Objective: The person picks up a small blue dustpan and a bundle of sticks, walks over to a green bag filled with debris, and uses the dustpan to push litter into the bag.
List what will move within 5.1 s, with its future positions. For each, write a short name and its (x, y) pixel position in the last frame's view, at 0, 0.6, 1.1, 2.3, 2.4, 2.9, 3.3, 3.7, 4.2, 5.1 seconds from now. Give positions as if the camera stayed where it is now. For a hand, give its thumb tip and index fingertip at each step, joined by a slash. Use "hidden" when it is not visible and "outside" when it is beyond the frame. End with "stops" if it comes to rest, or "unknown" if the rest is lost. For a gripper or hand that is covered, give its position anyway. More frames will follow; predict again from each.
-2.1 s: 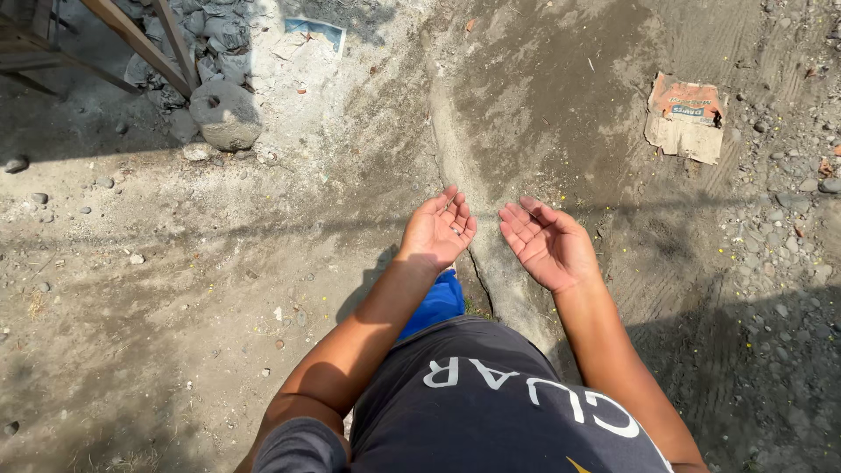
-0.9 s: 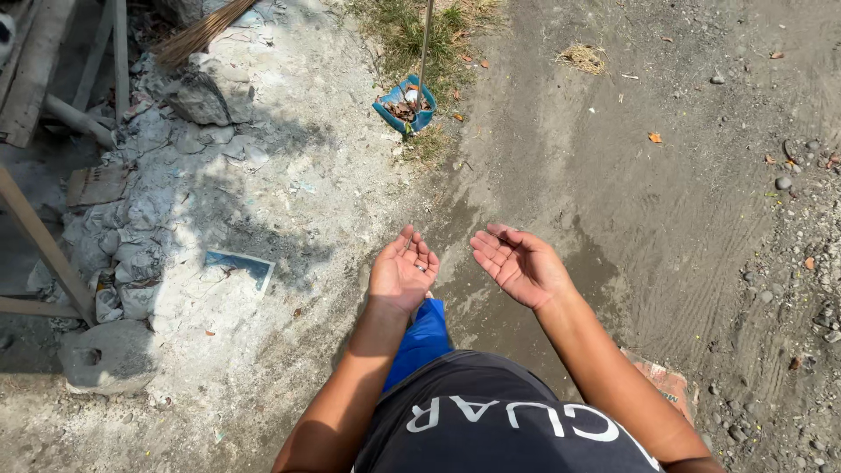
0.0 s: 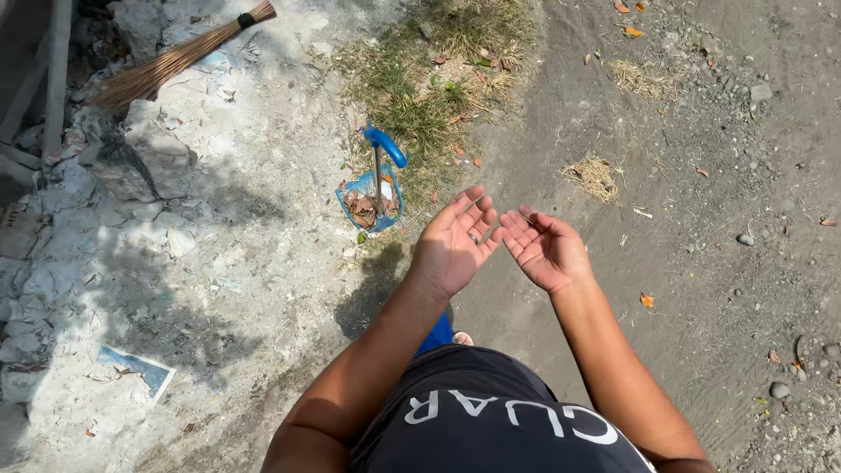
stick broom with black band: (184, 56) (184, 56) (184, 56) (184, 56) (184, 56) (184, 56) (197, 70) (191, 47) outside (326, 78)
left hand: (460, 202)/(477, 190) outside outside outside outside outside (254, 20)/(254, 27) (253, 14)/(253, 21) outside (333, 69)/(321, 84)
right hand: (540, 214)/(522, 208) outside outside outside outside outside (264, 25)/(251, 22) (259, 7)/(252, 3) outside (325, 19)/(337, 29)

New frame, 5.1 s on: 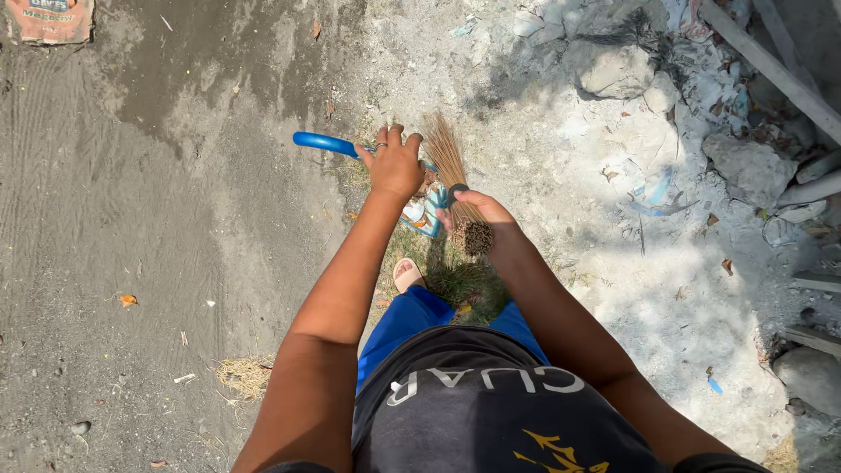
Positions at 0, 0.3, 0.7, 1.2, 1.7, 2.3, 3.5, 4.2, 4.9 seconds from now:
blue long-handled dustpan: (420, 204) (413, 196) (408, 176) (389, 88) outside outside outside outside outside
stick broom with black band: (456, 184) (435, 166) (445, 130) (426, 12) outside outside outside outside outside
left hand: (422, 167)/(418, 141) (355, 158)/(356, 151) (337, 124)/(333, 117) outside outside outside outside outside outside
right hand: (459, 196)/(448, 203) (429, 156)/(430, 160) (432, 139)/(431, 129) (411, 2)/outside outside outside outside outside outside

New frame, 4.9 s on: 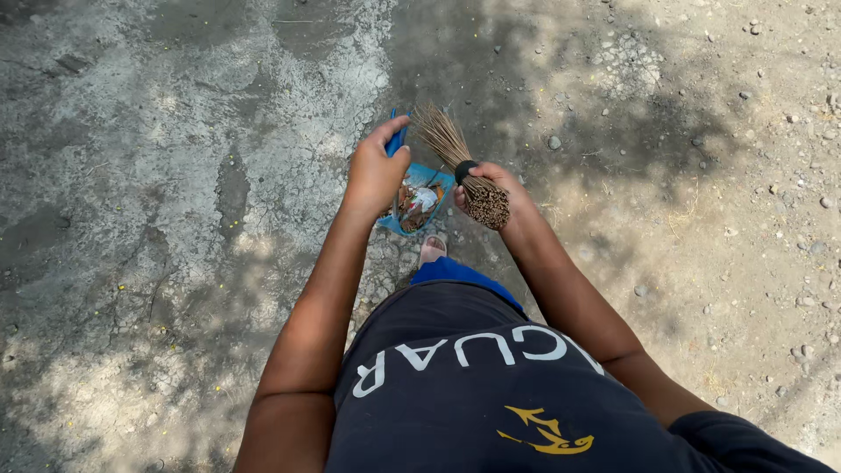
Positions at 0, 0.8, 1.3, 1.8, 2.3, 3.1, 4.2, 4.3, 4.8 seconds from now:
blue long-handled dustpan: (417, 201) outside outside outside outside outside outside outside outside
stick broom with black band: (460, 164) outside outside outside outside outside outside outside outside
left hand: (407, 153)/(407, 124) outside outside outside outside outside outside outside outside
right hand: (475, 171)/(461, 173) outside outside outside outside outside outside outside outside

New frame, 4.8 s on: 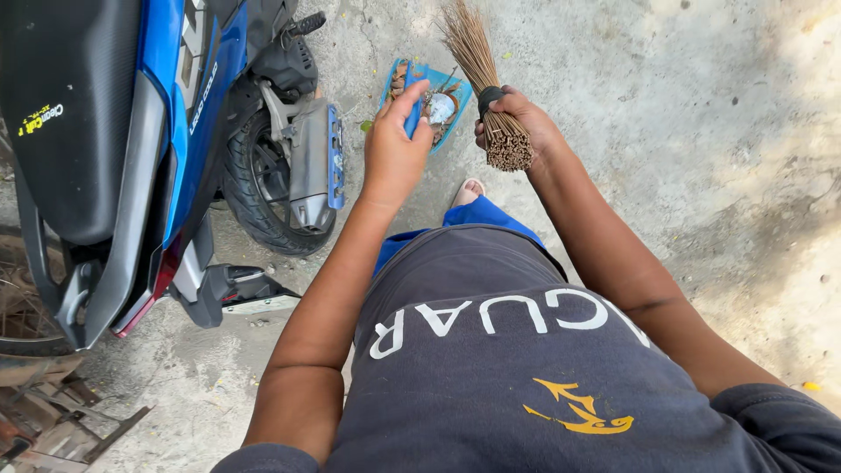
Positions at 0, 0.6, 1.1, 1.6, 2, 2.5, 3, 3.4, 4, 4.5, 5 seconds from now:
blue long-handled dustpan: (428, 104) outside outside outside outside outside outside outside outside outside outside
stick broom with black band: (485, 85) outside outside hidden hidden hidden hidden hidden hidden hidden hidden
left hand: (424, 120)/(421, 82) outside outside outside outside outside outside outside unknown
right hand: (496, 106)/(498, 84) outside outside outside outside outside outside outside outside outside outside

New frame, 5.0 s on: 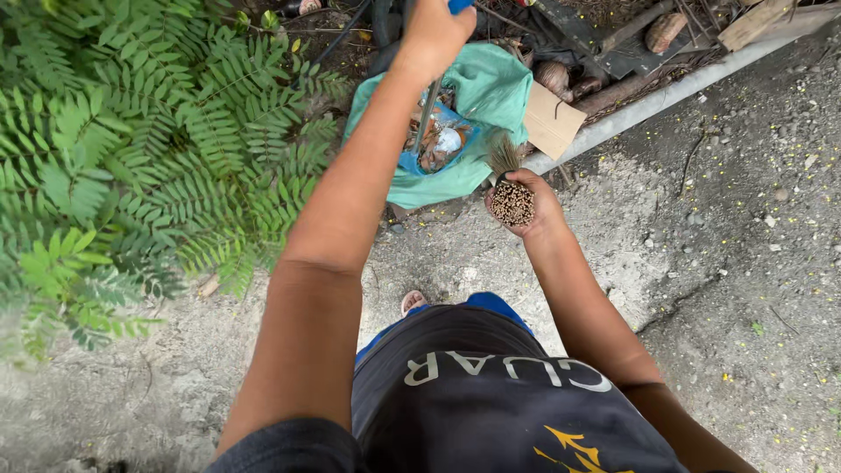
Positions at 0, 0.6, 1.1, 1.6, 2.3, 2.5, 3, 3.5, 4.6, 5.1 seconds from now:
blue long-handled dustpan: (438, 135) (468, 68) (458, 47) (449, 20) outside outside (472, 2) outside outside (465, 9)
stick broom with black band: (507, 181) (547, 84) (557, 42) outside outside outside outside stops
green woven sack: (447, 121) (447, 121) (447, 121) (447, 121) (447, 121) (447, 121) (447, 121) (444, 104) stops
left hand: (473, 9)/outside outside outside outside outside outside outside outside outside outside
right hand: (509, 175)/(506, 175) (562, 71)/(555, 74) (583, 43)/(570, 36) outside (518, 20)/outside (516, 6)/outside (462, 98)/(464, 90) (497, 42)/(508, 23) (523, 74)/(523, 76) (540, 65)/(539, 66)

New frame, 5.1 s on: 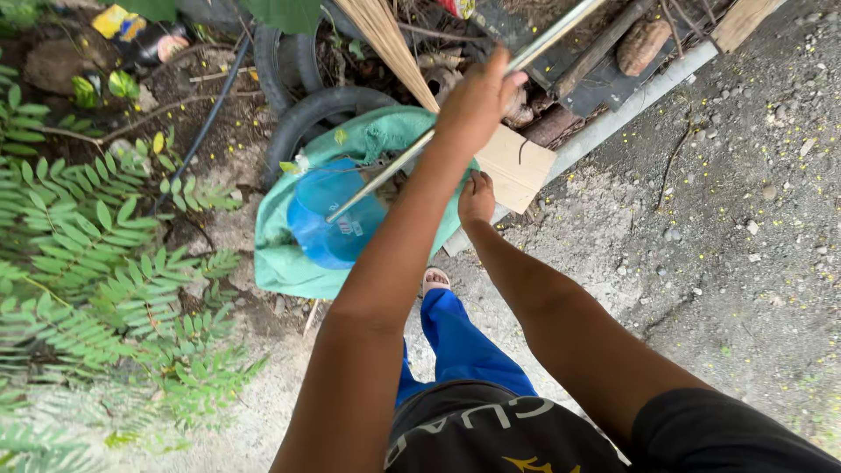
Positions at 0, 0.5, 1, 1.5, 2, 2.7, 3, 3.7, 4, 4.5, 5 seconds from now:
blue long-handled dustpan: (336, 214) (351, 261) (339, 252) (350, 406) (452, 419) (548, 114) (492, 17) (421, 62) (427, 71) (412, 50) (701, 175)
stick broom with black band: (390, 46) (390, 46) (390, 46) (390, 46) (390, 46) (390, 46) (390, 46) (414, 80) (411, 73) (419, 52) (583, 56)
green woven sack: (361, 204) (368, 209) (372, 201) (383, 201) (368, 201) stops
left hand: (525, 77)/(507, 63) (428, 71)/(409, 57) (292, 46)/(285, 48) (183, 329)/(170, 323) (328, 466)/(325, 442) (476, 189)/(464, 191) (434, 170)/(445, 163) (421, 154)/(426, 157) (426, 141)/(430, 146) (416, 137)/(419, 138) (669, 263)/(668, 268)
right hand: (471, 177)/(472, 169) (476, 178)/(481, 167) (461, 172)/(470, 163) (379, 223)/(374, 214) (415, 254)/(403, 250) (523, 125)/(517, 121) (499, 108)/(493, 111) (438, 119)/(437, 115) (434, 124)/(438, 114) (450, 107)/(459, 97) (599, 164)/(599, 161)

